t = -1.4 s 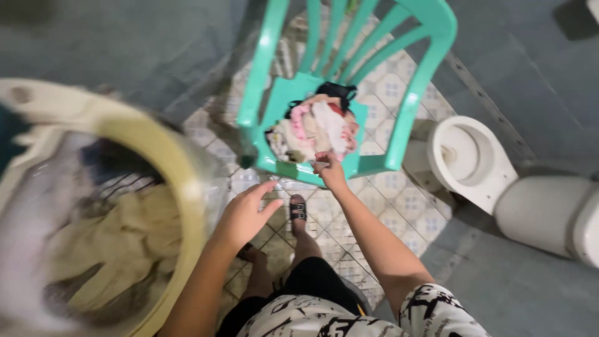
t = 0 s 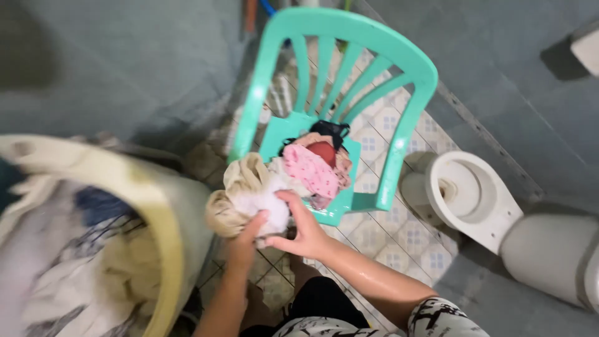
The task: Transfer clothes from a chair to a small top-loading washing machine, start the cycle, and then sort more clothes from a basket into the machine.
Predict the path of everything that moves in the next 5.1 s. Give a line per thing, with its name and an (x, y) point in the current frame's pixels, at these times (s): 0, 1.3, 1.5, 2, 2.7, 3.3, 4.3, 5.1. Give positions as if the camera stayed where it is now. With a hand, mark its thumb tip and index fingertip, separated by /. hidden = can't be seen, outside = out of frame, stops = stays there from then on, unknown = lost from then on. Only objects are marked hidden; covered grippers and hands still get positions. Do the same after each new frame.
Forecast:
white garment: (262, 206) (49, 232) (108, 245) (96, 227) stops
beige spiderweb-print shirt: (236, 192) (32, 305) (17, 326) (81, 267) (112, 266) (123, 290) stops
pink dotted garment: (311, 170) (311, 170) (311, 170) (311, 170) (311, 170) (311, 170) (323, 168) (267, 208)
cream garment: (285, 175) (285, 175) (285, 175) (285, 175) (285, 175) (285, 175) (285, 175) (227, 229)
left hand: (266, 219)/(258, 199) outside outside outside outside (213, 259)/(214, 247) (289, 228)/(288, 225) (247, 231)/(236, 209)
right hand: (273, 237)/(281, 192) outside (64, 262)/(44, 226) (113, 184)/(108, 187) (122, 230)/(128, 207) (262, 228)/(264, 220) (304, 184)/(313, 166) (264, 247)/(259, 210)

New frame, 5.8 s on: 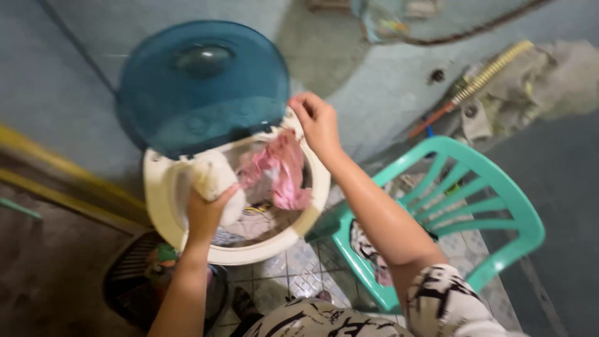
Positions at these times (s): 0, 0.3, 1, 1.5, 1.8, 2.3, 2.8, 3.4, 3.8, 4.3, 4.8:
pink dotted garment: (279, 168) (270, 197) (277, 225) stops
cream garment: (217, 183) (211, 175) (244, 194) (254, 178) (246, 185) (243, 179) (237, 182) (237, 205) stops
white cartoon-print shirt: (363, 241) (363, 241) (363, 241) (363, 241) (363, 241) (363, 241) (363, 241) (363, 241) (363, 241) (350, 239) (299, 200)
left hand: (233, 185)/(217, 172) (224, 190)/(205, 173) (210, 182)/(208, 179) (215, 191)/(208, 186) (206, 186)/(203, 183) (203, 164)/(194, 152) (191, 160)/(183, 159) (313, 247)/(314, 244) (340, 271)/(339, 269) (340, 270)/(337, 267) (311, 208)/(302, 183)
right hand: (288, 119)/(284, 114) (275, 87)/(271, 86) (277, 182)/(284, 176) (283, 156)/(291, 163) (289, 156)/(303, 162) (284, 161)/(297, 163) (287, 167)/(291, 167) (337, 252)/(340, 250) (339, 261)/(343, 250) (357, 245)/(351, 239) (345, 218)/(334, 215)

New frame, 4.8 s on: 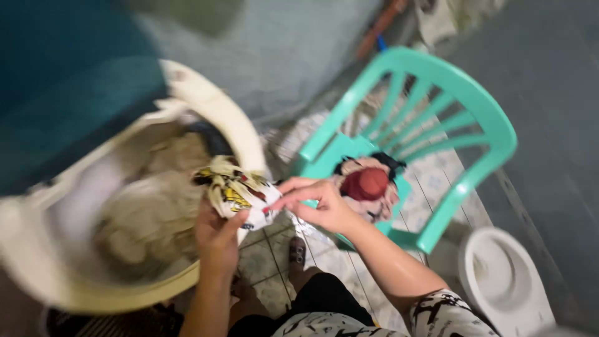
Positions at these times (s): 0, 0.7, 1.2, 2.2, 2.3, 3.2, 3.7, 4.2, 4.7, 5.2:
white cartoon-print shirt: (239, 190) (141, 188) (180, 198) (190, 167) stops
black perforated laundry basket: (154, 301) (154, 301) (154, 301) (154, 301) (154, 301) (104, 335) (117, 314) outside outside outside
left hand: (245, 212)/(228, 179) (79, 243)/(63, 230) (85, 252)/(65, 251) (73, 272)/(53, 259) (77, 285)/(60, 275) outside outside outside outside outside
right hand: (292, 211)/(276, 212) (154, 147)/(134, 132) (174, 176)/(161, 166) (181, 214)/(165, 186) (173, 236)/(163, 210) (190, 304)/(194, 292) (165, 288)/(175, 273) (147, 310)/(153, 305) (69, 278)/(76, 265) (129, 216)/(124, 204)

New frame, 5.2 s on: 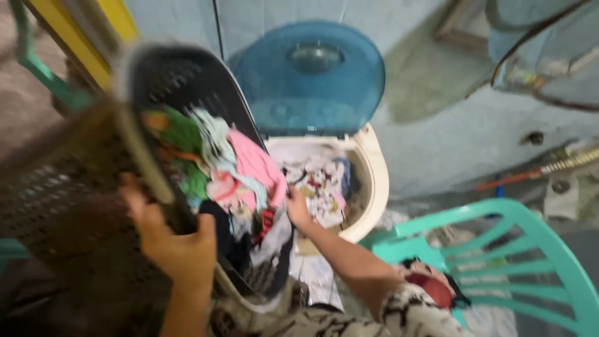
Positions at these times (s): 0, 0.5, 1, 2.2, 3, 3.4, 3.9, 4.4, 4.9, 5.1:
black perforated laundry basket: (159, 192) (202, 213) (218, 206) (185, 227) (212, 201) (198, 211) (188, 216) (185, 212) (200, 219) (197, 217)
translucent blue washer lid: (309, 80) (309, 80) (309, 80) (309, 80) (309, 80) (309, 80) (311, 96) (329, 144) (322, 192) (322, 192)
plain pink underwear: (257, 167) (290, 179) (369, 148) (326, 191) stops
yellowish striped underwear: hidden hidden (286, 233) (285, 220) (302, 222) (313, 224) (313, 224) (313, 224) hidden hidden
left hand: (198, 209)/(166, 196) (235, 191)/(210, 176) (231, 187)/(205, 164) (236, 181)/(205, 162) (233, 174)/(214, 163) (229, 181)/(208, 162) (208, 196)/(177, 178) (110, 245)/(77, 227) (141, 247)/(129, 236) (142, 258)/(125, 239)
right hand: (281, 195)/(282, 186) (306, 176)/(301, 170) (372, 143)/(374, 134) (304, 203)/(311, 197) (305, 201)/(306, 191) (270, 239)/(265, 232) (327, 75)/(339, 35) (359, 152)/(358, 140) (349, 149)/(351, 130) (348, 130)/(339, 118)

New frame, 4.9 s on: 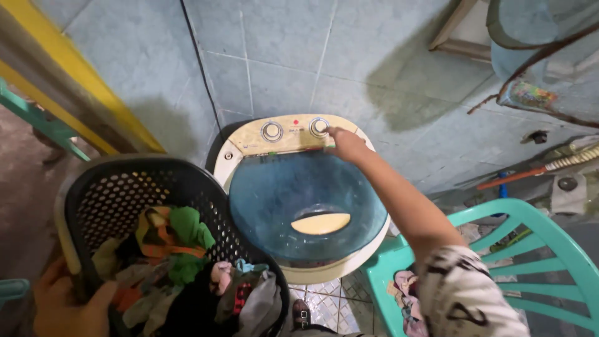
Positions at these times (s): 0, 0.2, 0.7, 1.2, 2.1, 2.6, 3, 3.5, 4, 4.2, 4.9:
black perforated laundry basket: (168, 248) (169, 246) (162, 247) (163, 239) (161, 239) (160, 237) (170, 239) (174, 252) (139, 283) (134, 269) (147, 267)
translucent blue washer lid: (307, 206) (307, 206) (307, 206) (307, 206) (307, 206) (307, 206) (296, 203) (280, 143) (268, 115) stops
round washer timer knob: (320, 126) (315, 129) (307, 130) (304, 133) (302, 130) (300, 129) (305, 126) hidden hidden hidden hidden
grey briefs with red waistband: (256, 300) (256, 300) (256, 300) (256, 300) (256, 300) (256, 300) (256, 300) (256, 300) (256, 300) (256, 300) (251, 233)
left hand: (106, 287)/(90, 276) (110, 298)/(91, 278) (126, 286)/(97, 275) (145, 273)/(113, 257) (145, 275)/(112, 260) (144, 273)/(114, 259) (152, 254)/(121, 248) (147, 257)/(121, 244) (144, 261)/(112, 243) (156, 232)/(128, 221) (160, 239)/(133, 225)
right hand: (323, 155)/(325, 136) (325, 135)/(314, 123) (309, 130)/(314, 130) (295, 133)/(303, 117) (311, 136)/(293, 127) (303, 139)/(302, 124) (316, 242)/(301, 224) (337, 127)/(345, 105) (288, 178)/(291, 160) (255, 312)/(241, 285) (308, 172)/(311, 161)

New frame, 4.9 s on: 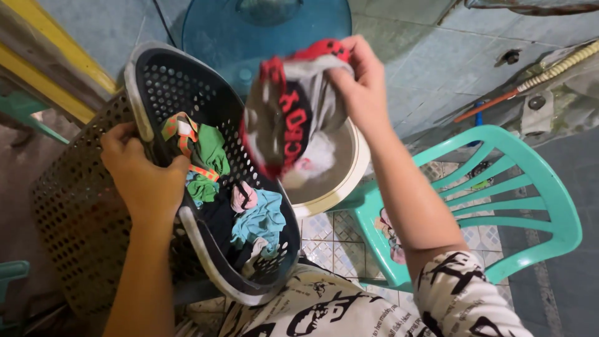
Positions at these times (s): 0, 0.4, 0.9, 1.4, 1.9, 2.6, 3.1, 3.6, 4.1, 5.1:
black perforated laundry basket: (173, 183) (170, 180) (167, 178) (164, 187) (166, 188) (169, 184) (128, 201) (108, 199) (92, 210) (107, 219)
grey briefs with red waistband: (295, 108) (276, 111) (276, 111) (276, 111) (276, 111) hidden hidden hidden hidden hidden
small pink garment with black trim: (243, 197) (244, 193) (290, 123) (273, 161) stops
black garment: (220, 225) (220, 225) (220, 225) (223, 224) (252, 143) (226, 152) stops
turquoise underwear: (260, 222) (260, 222) (260, 222) (260, 222) (260, 222) (267, 232) (266, 153) (264, 124) (264, 124) hidden
green underwear: (202, 190) (202, 190) (202, 190) (202, 190) (202, 190) (202, 190) (202, 190) (238, 158) (272, 127) (274, 158)
small off-white cloth: hidden hidden hidden hidden (215, 217) (215, 217) hidden hidden hidden (188, 198)
left hand: (181, 155)/(151, 142) (182, 156)/(152, 141) (174, 159)/(145, 143) (178, 160)/(146, 138) (179, 159)/(149, 144) (180, 156)/(150, 142) (185, 157)/(153, 138) (176, 159)/(143, 136) (160, 162)/(129, 140) (152, 168)/(134, 146)
right hand: (330, 70)/(333, 56) (261, 206)/(239, 175) (292, 138)/(301, 127) (229, 219)/(215, 202) (289, 96)/(274, 79) (276, 226)/(248, 205) (294, 143)/(302, 123) (218, 209)/(209, 191) (292, 113)/(291, 108) (204, 152)/(210, 149)

